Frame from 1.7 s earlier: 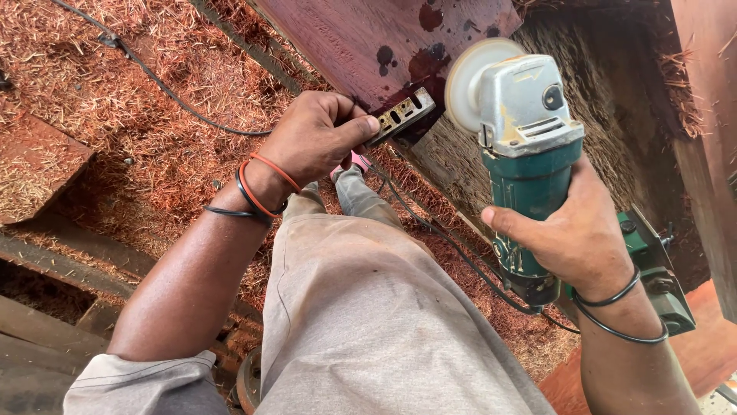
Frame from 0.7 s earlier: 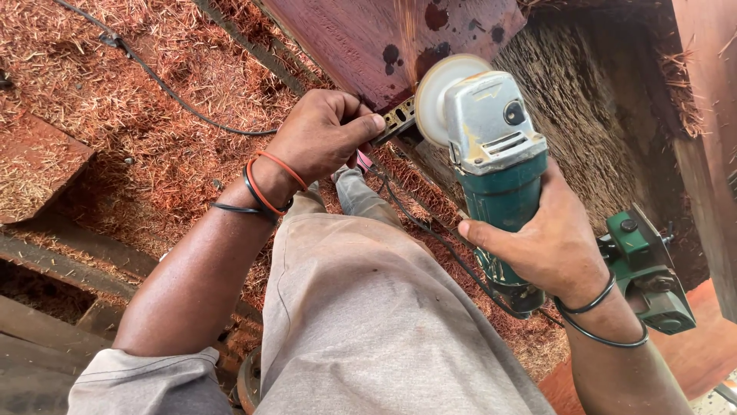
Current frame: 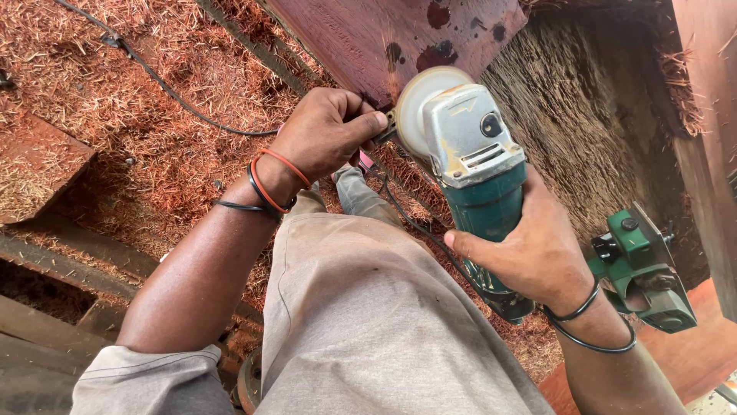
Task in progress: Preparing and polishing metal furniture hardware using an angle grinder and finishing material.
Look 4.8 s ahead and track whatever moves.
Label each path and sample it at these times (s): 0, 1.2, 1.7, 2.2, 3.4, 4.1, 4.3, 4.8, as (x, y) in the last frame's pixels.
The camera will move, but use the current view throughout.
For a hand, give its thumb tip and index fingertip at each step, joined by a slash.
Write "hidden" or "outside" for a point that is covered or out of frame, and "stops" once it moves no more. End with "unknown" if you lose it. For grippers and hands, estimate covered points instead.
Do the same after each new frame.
green and silver angle grinder: (484, 196) (508, 185) (517, 180) (536, 173) (492, 190) (481, 196) (486, 193) (499, 185)
slotted metal latch piece: (389, 122) (403, 116) (404, 113) (405, 114) (393, 120) (387, 122) (390, 121) (399, 117)
right hand: (450, 238)/(487, 172) (470, 225)/(505, 161) (478, 220)/(514, 157) (493, 215)/(530, 155) (457, 231)/(497, 163) (447, 236)/(477, 172) (453, 233)/(487, 163) (463, 225)/(498, 161)

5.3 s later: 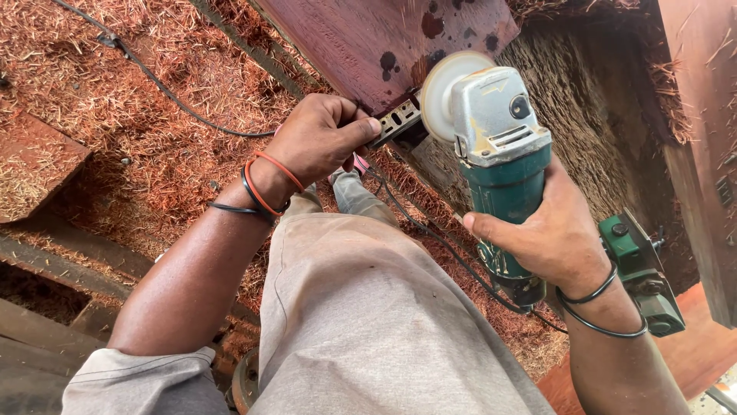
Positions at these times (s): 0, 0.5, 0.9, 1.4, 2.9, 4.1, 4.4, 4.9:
green and silver angle grinder: (506, 181) (511, 179) (523, 171) (513, 177) (496, 183) (513, 177) (503, 183) (483, 198)
right hand: (469, 221)/(504, 163) (474, 220)/(504, 164) (483, 212)/(516, 161) (476, 216)/(508, 159) (460, 223)/(488, 162) (477, 216)/(508, 160) (468, 223)/(500, 160) (452, 238)/(485, 168)

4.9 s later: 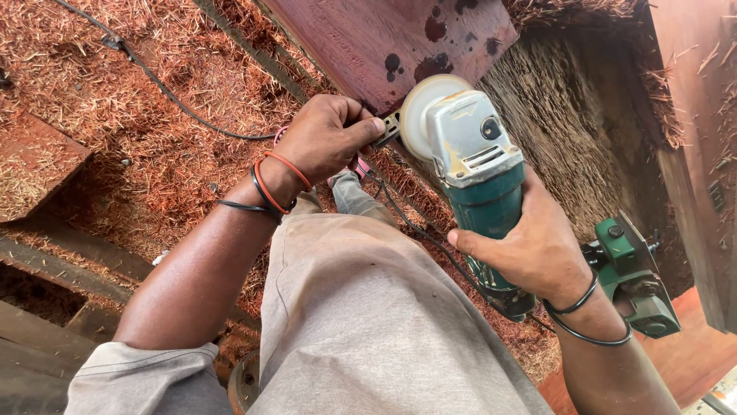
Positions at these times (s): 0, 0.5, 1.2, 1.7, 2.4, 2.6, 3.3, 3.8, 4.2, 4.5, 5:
green and silver angle grinder: (484, 198) (497, 190) (513, 180) (580, 196) (568, 217) (568, 213) (513, 186) (497, 193) (478, 202) (472, 205) (478, 202)
slotted metal latch piece: (390, 127) (399, 122) (401, 120) (419, 172) (435, 199) (429, 178) (401, 125) (400, 127) (388, 132) stops
left hand: (381, 125)/(376, 140) (383, 125)/(376, 139) (380, 126)/(376, 141) (392, 186)/(391, 206) (400, 204)/(401, 224) (401, 187)/(398, 206) (380, 134)/(372, 138) (383, 129)/(376, 140) stops
right hand: (453, 237)/(485, 169) (464, 228)/(499, 164) (477, 219)/(509, 161) (536, 226)/(567, 171) (526, 242)/(558, 199) (525, 240)/(559, 197) (476, 223)/(513, 166) (463, 230)/(499, 168) (449, 239)/(484, 177) (445, 243)/(483, 187) (448, 241)/(479, 177)

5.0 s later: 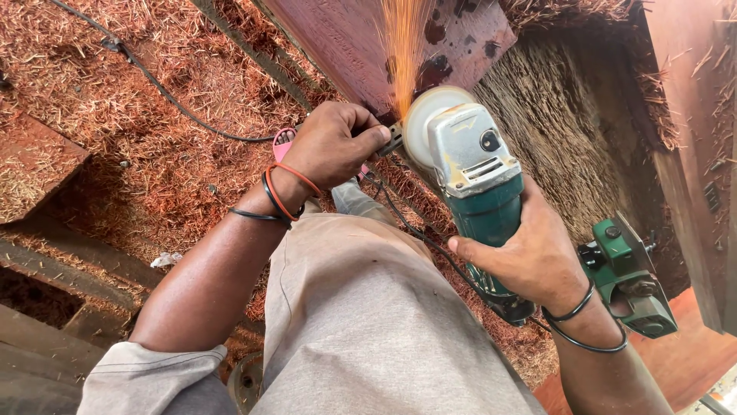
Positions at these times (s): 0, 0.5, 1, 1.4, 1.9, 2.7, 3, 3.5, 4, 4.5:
green and silver angle grinder: (484, 205) (497, 198) (505, 192) (536, 189) (583, 223) (604, 235) (607, 237) (598, 238) (585, 237) (590, 240)
left hand: (387, 130)/(381, 145) (385, 134)/(378, 142) (381, 137)/(374, 141) (378, 147)/(372, 149) outside outside outside outside stops
right hand: (454, 243)/(485, 180) (464, 237)/(502, 177) (471, 229)/(505, 165) (498, 225)/(527, 172) (544, 247)/(570, 204) (572, 254)/(593, 218) (577, 256)/(596, 218) (570, 255)/(588, 219) (557, 253)/(580, 224) (563, 257)/(581, 222)

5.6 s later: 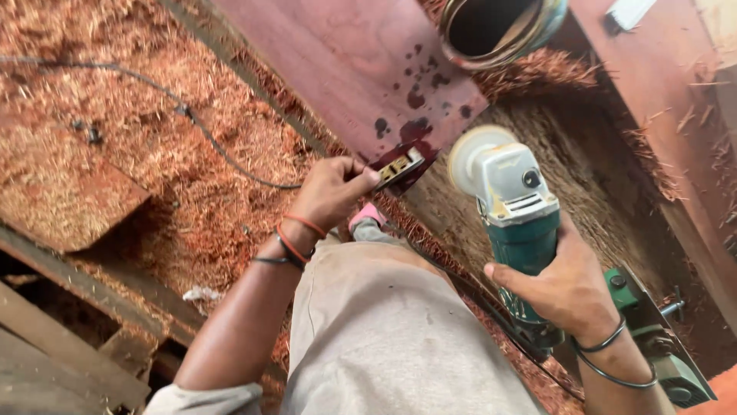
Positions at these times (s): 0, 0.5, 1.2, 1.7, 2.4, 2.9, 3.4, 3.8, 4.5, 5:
green and silver angle grinder: (523, 240) (505, 211) (502, 205) (500, 208) (481, 218) (468, 227) (472, 225) (481, 220) (493, 209) (511, 207)
left hand: (375, 178)/(371, 187) (377, 170)/(373, 178) (379, 166)/(375, 173) stops
right hand: (491, 269)/(523, 215) (475, 247)/(510, 193) (471, 241)/(511, 185) (469, 242)/(514, 187) (454, 252)/(496, 193) (443, 259)/(482, 194) (446, 257)/(488, 194) (453, 254)/(498, 199) (465, 243)/(505, 188) (476, 241)/(515, 187)

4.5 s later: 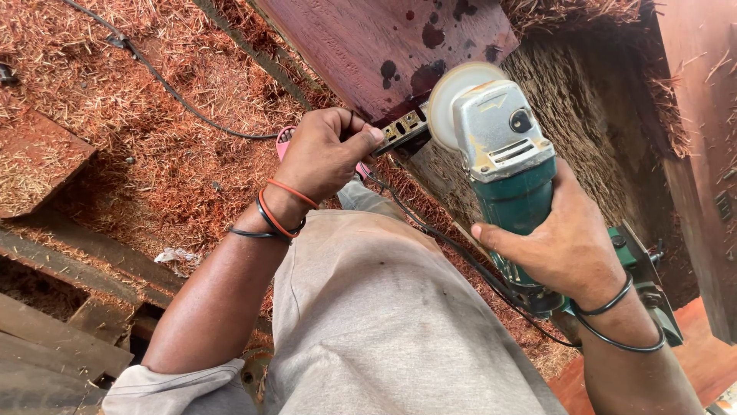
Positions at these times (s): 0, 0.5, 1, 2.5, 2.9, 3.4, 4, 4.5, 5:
green and silver angle grinder: (512, 190) (533, 188) (514, 187) (489, 201) (502, 195) (550, 190) (553, 216) (548, 216) (533, 204)
slotted metal latch piece: (402, 128) (405, 128) (404, 127) (394, 134) (400, 131) (394, 125) (399, 146) (381, 149) (382, 129)
left hand: (379, 135)/(375, 142) (378, 137)/(373, 143) (380, 133)/(376, 141) (382, 133)/(377, 143) (380, 135)/(376, 142) (371, 144)/(368, 148) (393, 147)/(364, 152) (372, 149)/(364, 137) (363, 150)/(369, 143)
right hand: (480, 229)/(526, 166) (493, 227)/(536, 165) (482, 226)/(529, 170) (458, 239)/(511, 173) (470, 234)/(513, 165) (507, 226)/(543, 170) (515, 248)/(546, 198) (511, 250)/(542, 194) (495, 240)/(532, 181)

